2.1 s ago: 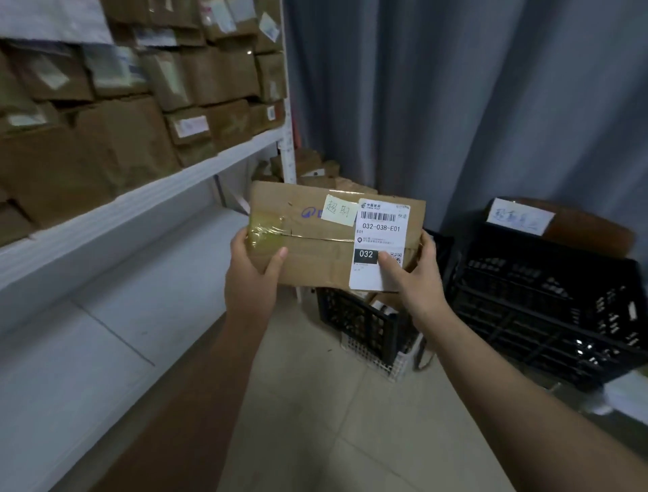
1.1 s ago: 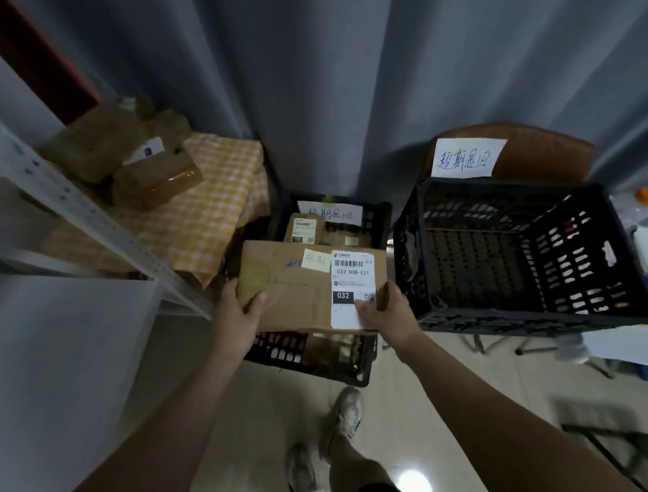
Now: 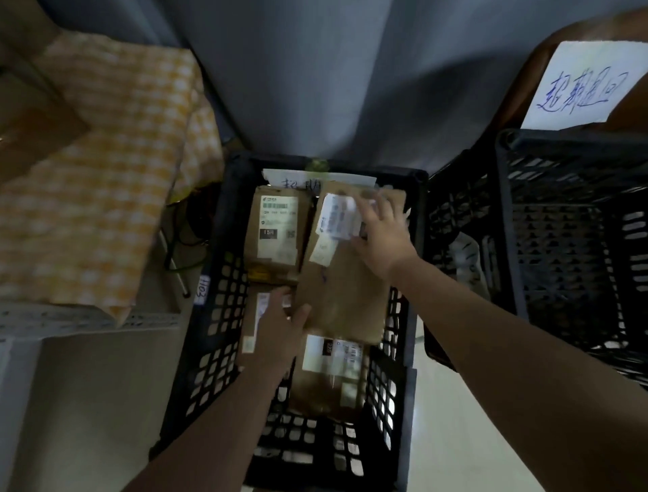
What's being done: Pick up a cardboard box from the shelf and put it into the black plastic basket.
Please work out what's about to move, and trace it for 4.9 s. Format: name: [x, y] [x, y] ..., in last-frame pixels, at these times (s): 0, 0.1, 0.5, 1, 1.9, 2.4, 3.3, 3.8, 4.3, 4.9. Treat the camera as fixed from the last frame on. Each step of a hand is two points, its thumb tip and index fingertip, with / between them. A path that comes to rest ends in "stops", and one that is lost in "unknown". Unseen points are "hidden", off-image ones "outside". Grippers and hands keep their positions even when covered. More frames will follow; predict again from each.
long cardboard box with 032 label: [349, 262] [360, 255] [359, 255] [364, 251] [347, 269] [347, 269] hidden hidden hidden hidden
left hand: [306, 304]/[296, 290] [327, 303]/[322, 288] [342, 275]/[326, 242] [343, 270]/[330, 238] [320, 327]/[303, 259] unknown
right hand: [355, 234]/[356, 192] [350, 264]/[349, 228] [352, 284]/[365, 249] [358, 287]/[369, 257] [415, 304]/[411, 241] unknown

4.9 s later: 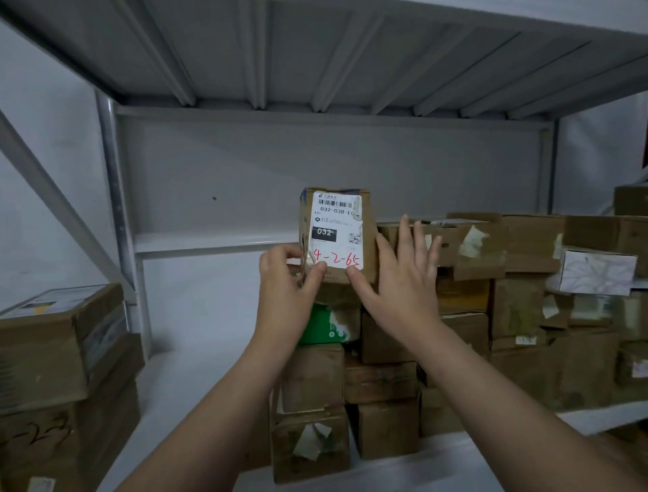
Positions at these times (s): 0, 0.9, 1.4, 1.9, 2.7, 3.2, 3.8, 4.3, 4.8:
cardboard box marked 4-2-65 in red: [337, 236] [340, 240] [299, 247] [149, 390] [148, 438] [138, 427] [109, 476] stops
flat cardboard box with small label: [257, 441] [257, 441] [257, 441] [257, 441] [257, 441] [257, 441] [223, 452] [173, 387] [159, 399]
left hand: [323, 261]/[307, 252] [319, 285]/[304, 271] [278, 308]/[262, 287] [121, 450]/[98, 429] outside/[143, 460] [150, 472]/[155, 421] [185, 481]/[198, 488] [123, 450]/[116, 420] [125, 449]/[140, 425]
right hand: [349, 261]/[381, 223] [341, 285]/[387, 226] [303, 306]/[355, 233] [153, 445]/[217, 363] [163, 468]/[182, 424] outside/[223, 433] outside/[201, 487] [167, 424]/[189, 387] [171, 405]/[179, 396]

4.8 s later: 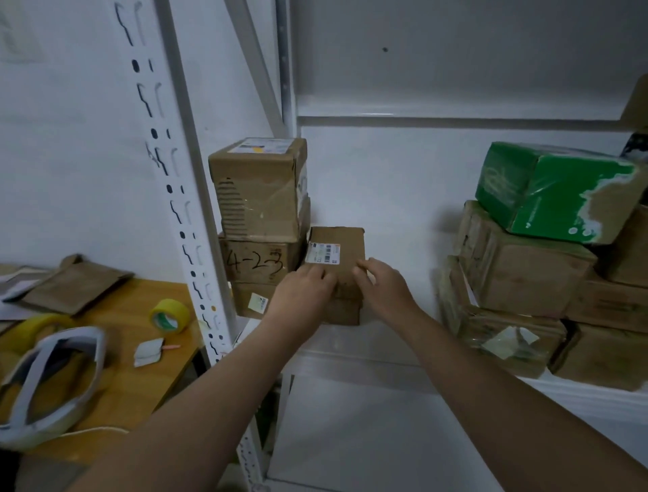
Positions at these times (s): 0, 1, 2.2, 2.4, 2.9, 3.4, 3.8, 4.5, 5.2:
green cardboard box: [557, 193] [576, 192] [525, 157] [487, 167] [476, 193] outside hidden hidden outside
left hand: [321, 293]/[331, 278] [577, 193]/[562, 140] [504, 251]/[461, 178] [466, 256]/[428, 187] [449, 271]/[402, 204] outside unknown
right hand: [356, 267]/[357, 261] outside [572, 217]/[617, 165] [530, 226]/[567, 174] [484, 257]/[545, 221] outside unknown

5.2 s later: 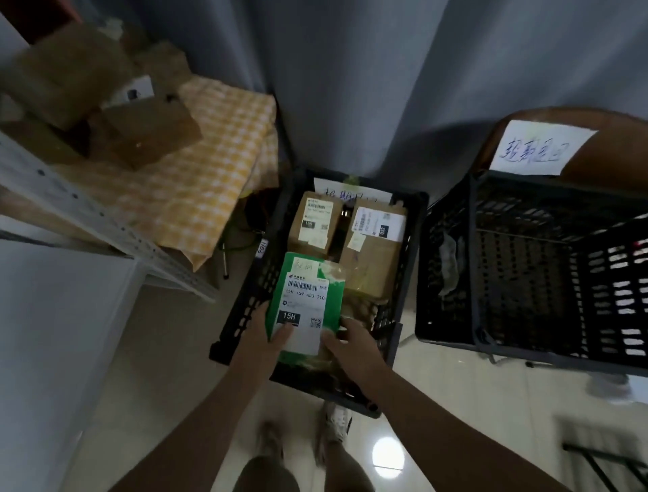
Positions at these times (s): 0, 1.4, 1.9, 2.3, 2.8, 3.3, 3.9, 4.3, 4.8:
green cardboard box: [307, 306] [355, 331] [350, 328] [350, 328] [350, 328] hidden hidden hidden hidden
left hand: [293, 322]/[275, 300] [329, 331]/[333, 310] [292, 312]/[298, 297] [302, 376]/[298, 340] unknown
right hand: [323, 331]/[324, 322] [344, 361]/[353, 324] [339, 328]/[339, 305] [363, 362]/[356, 324] unknown

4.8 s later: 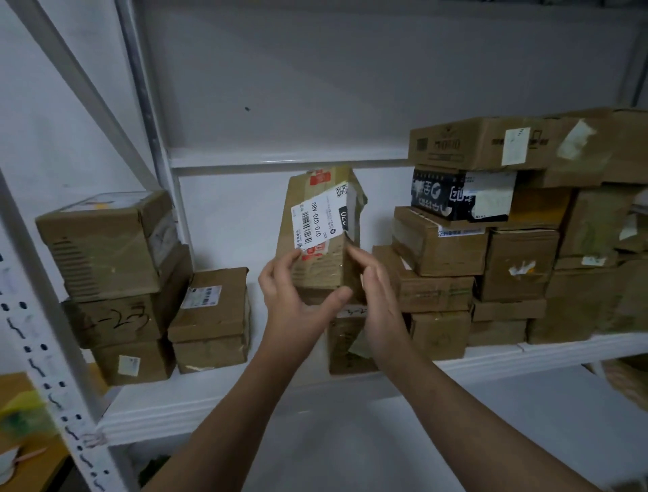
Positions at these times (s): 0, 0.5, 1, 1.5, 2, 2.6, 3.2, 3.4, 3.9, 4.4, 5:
cardboard box with 070 label and red tape: [321, 233] [292, 265] [296, 235] [273, 263] [214, 263] [198, 278] stops
cardboard box with 220 label: [350, 347] [350, 347] [350, 347] [350, 347] [350, 347] [350, 347] [350, 347] [359, 320] [332, 315] [315, 328] [362, 370]
left hand: [346, 289]/[301, 247] [251, 299]/[261, 252] [230, 275]/[216, 244] [194, 256]/[191, 241] [148, 321]/[157, 289] [173, 317]/[173, 290] [351, 338]/[344, 305] [366, 336]/[351, 309] [321, 337]/[295, 331] [321, 359]/[291, 329] [367, 399]/[339, 357]
right hand: [365, 268]/[345, 245] [358, 218]/[361, 212] [332, 263]/[359, 223] [294, 315]/[340, 218] [179, 311]/[235, 253] [223, 300]/[235, 254] [399, 341]/[401, 321] [395, 345]/[395, 321] [358, 347]/[373, 343] [346, 355]/[359, 323] [380, 419]/[411, 376]

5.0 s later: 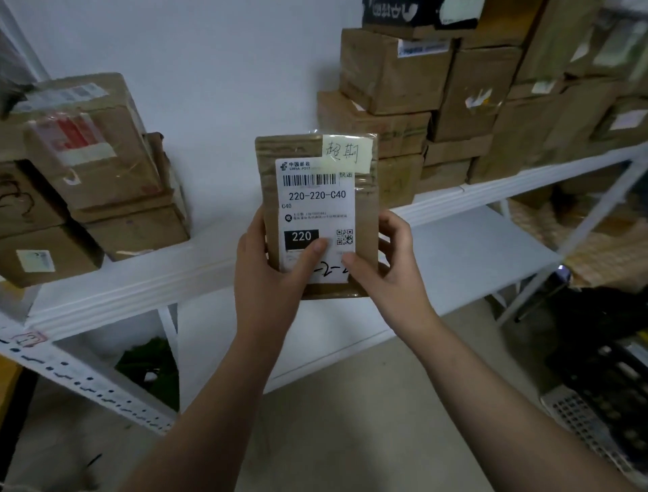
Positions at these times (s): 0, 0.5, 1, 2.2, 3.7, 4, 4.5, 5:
cardboard box with 220 label: [319, 215] outside outside outside [647, 347] [647, 347] [647, 347] hidden
left hand: [327, 237]/[293, 202] [641, 341]/[618, 289] outside outside outside outside outside outside
right hand: [342, 254]/[369, 213] outside outside outside outside outside outside outside

